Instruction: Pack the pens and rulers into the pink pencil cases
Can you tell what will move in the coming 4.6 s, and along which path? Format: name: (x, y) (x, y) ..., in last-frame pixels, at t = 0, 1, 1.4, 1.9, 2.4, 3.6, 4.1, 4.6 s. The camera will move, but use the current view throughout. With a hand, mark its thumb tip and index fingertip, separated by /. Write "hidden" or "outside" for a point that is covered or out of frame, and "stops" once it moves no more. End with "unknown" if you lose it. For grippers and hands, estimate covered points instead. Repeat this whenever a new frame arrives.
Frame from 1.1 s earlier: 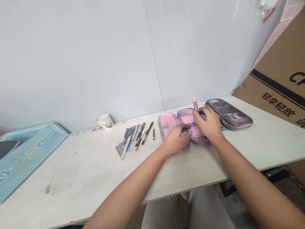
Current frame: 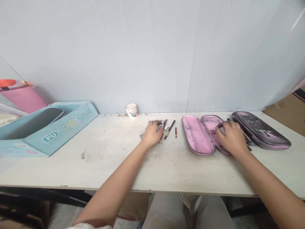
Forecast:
pink and grey marker: (223, 131) (225, 137) (225, 137) (224, 129) (226, 136) stops
red pencil: (165, 134) (165, 134) (165, 134) (165, 134) (165, 134) (166, 134) (173, 133) (189, 123)
left hand: (162, 127)/(162, 125) (158, 131)/(157, 131) (173, 129)/(176, 135) (228, 143)/(224, 132) (217, 140)/(214, 133) (160, 129)/(163, 128) (168, 132)/(170, 132) (165, 131)/(170, 125)
right hand: (217, 129)/(219, 127) (162, 131)/(164, 131) (174, 127)/(173, 128) (230, 130)/(231, 131) (229, 134)/(232, 132) (169, 138)/(172, 137) (180, 135)/(178, 133) (193, 127)/(188, 123)

